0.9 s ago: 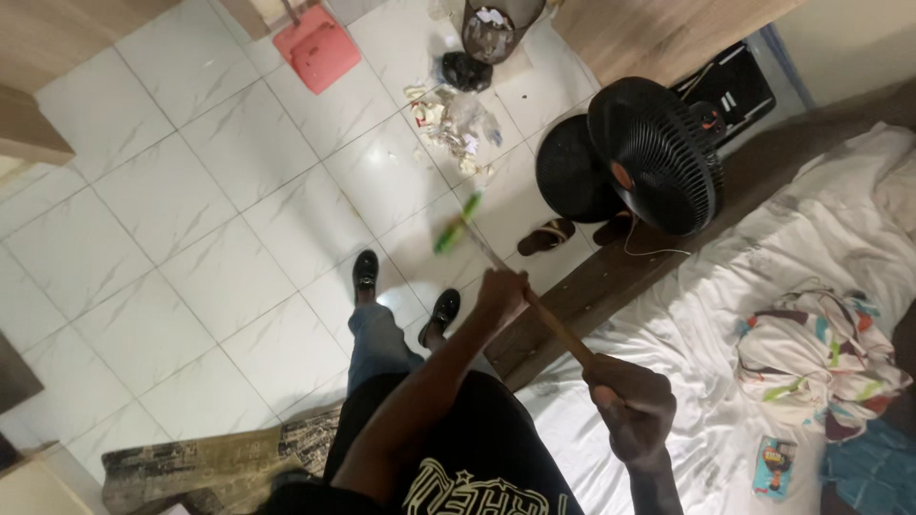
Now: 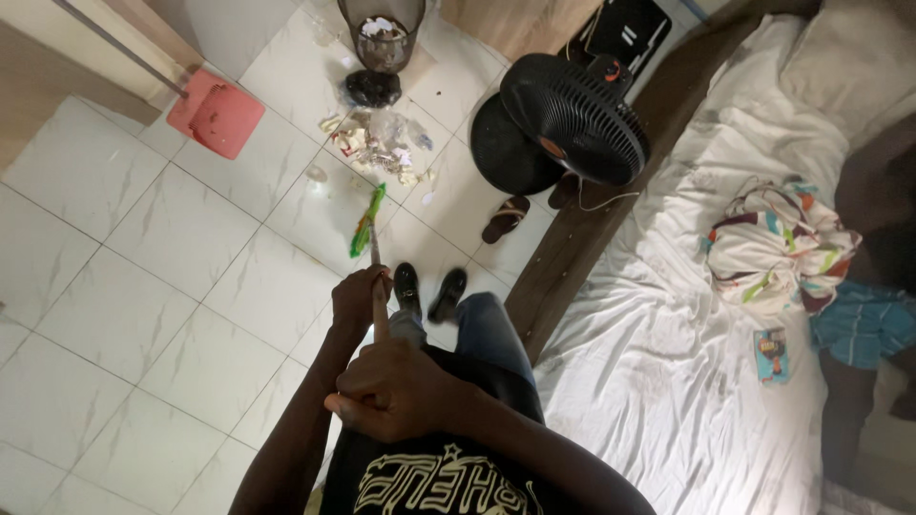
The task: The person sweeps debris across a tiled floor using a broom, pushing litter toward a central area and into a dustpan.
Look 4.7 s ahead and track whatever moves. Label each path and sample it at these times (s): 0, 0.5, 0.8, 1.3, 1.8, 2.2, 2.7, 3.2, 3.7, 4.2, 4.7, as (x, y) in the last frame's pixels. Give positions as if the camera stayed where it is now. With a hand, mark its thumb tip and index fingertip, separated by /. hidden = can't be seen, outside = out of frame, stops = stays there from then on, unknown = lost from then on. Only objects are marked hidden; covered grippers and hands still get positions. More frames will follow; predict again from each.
green-bristled broom with wooden handle: (375, 255) (357, 274) (393, 292) (527, 289) (633, 295) (634, 297) (654, 305) (559, 321) (560, 310) (546, 311) (560, 313)
left hand: (391, 279)/(386, 271) (382, 289)/(379, 281) (419, 306)/(418, 303) (544, 308)/(536, 310) (612, 295)/(600, 294) (611, 290)/(602, 291) (629, 303)/(621, 303) (542, 314)/(534, 315) (545, 309)/(538, 309) (535, 304)/(525, 305) (543, 312)/(534, 312)
right hand: (331, 402)/(383, 408) (318, 401)/(363, 408) (399, 411)/(435, 427) (567, 341)/(565, 379) (884, 369)/(861, 374) (802, 320)/(787, 353) (836, 350)/(818, 370) (727, 380)/(705, 402) (688, 350)/(668, 381) (700, 391)/(674, 406) (703, 362)/(688, 394)

